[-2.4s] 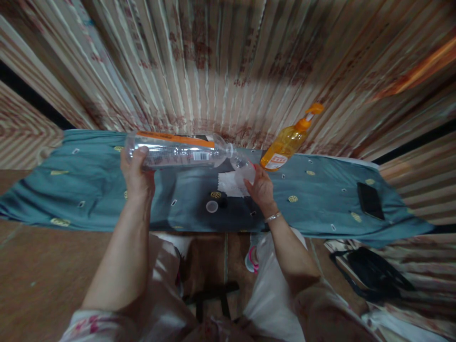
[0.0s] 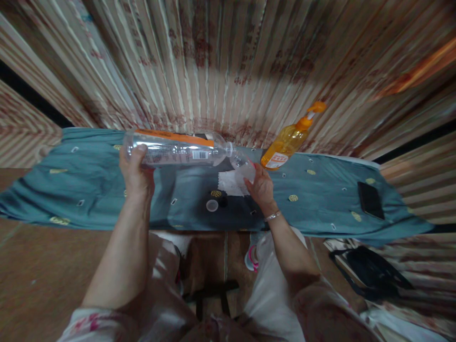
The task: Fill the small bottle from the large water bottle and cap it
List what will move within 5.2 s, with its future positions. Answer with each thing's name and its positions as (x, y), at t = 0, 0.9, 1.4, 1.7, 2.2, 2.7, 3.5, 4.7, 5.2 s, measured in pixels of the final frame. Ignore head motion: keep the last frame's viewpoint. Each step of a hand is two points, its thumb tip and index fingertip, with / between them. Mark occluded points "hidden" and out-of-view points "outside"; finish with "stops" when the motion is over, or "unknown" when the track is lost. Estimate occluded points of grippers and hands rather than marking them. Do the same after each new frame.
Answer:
large clear water bottle with orange label: (176, 148) (174, 149) (174, 149) (174, 149) (174, 150) (173, 150) (176, 153) (181, 153) (186, 152)
left hand: (146, 146)/(143, 140) (146, 147)/(139, 140) (145, 146)/(138, 140) (145, 147)/(138, 139) (144, 147)/(138, 141) (145, 147)/(139, 142) (144, 150)/(138, 142) (154, 148)/(155, 146) (160, 148)/(163, 145)

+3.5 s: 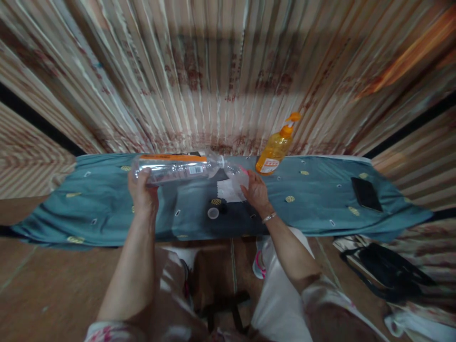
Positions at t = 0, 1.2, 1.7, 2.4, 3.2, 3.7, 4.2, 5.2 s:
large clear water bottle with orange label: (177, 168) (182, 168) (186, 167) (195, 164) (190, 161) (188, 162) stops
small clear plastic bottle: (237, 174) (241, 174) (245, 171) (250, 168) (247, 170) stops
left hand: (150, 169)/(145, 162) (159, 166)/(160, 164) (164, 166)/(166, 163) (173, 164)/(175, 164) (174, 168)/(171, 161) (171, 168)/(166, 166) (170, 169)/(158, 158) (171, 169)/(162, 156)

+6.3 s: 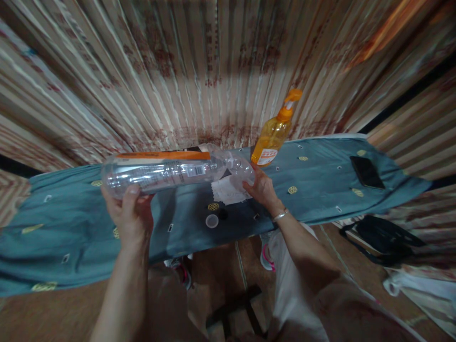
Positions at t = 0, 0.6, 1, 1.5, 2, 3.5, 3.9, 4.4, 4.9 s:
left hand: (146, 185)/(127, 170) (145, 186)/(126, 173) (145, 186)/(126, 171) (143, 188)/(125, 173) (144, 190)/(124, 173) (143, 195)/(120, 177) stops

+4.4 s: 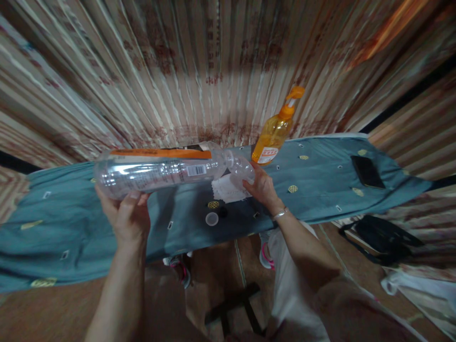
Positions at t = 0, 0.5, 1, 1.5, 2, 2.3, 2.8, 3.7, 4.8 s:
left hand: (143, 192)/(119, 173) (143, 192)/(118, 175) (143, 191)/(118, 175) (142, 193)/(119, 173) (143, 192)/(118, 175) (143, 192)/(118, 175) (142, 193)/(117, 175) (141, 194)/(114, 179) (139, 196)/(110, 178)

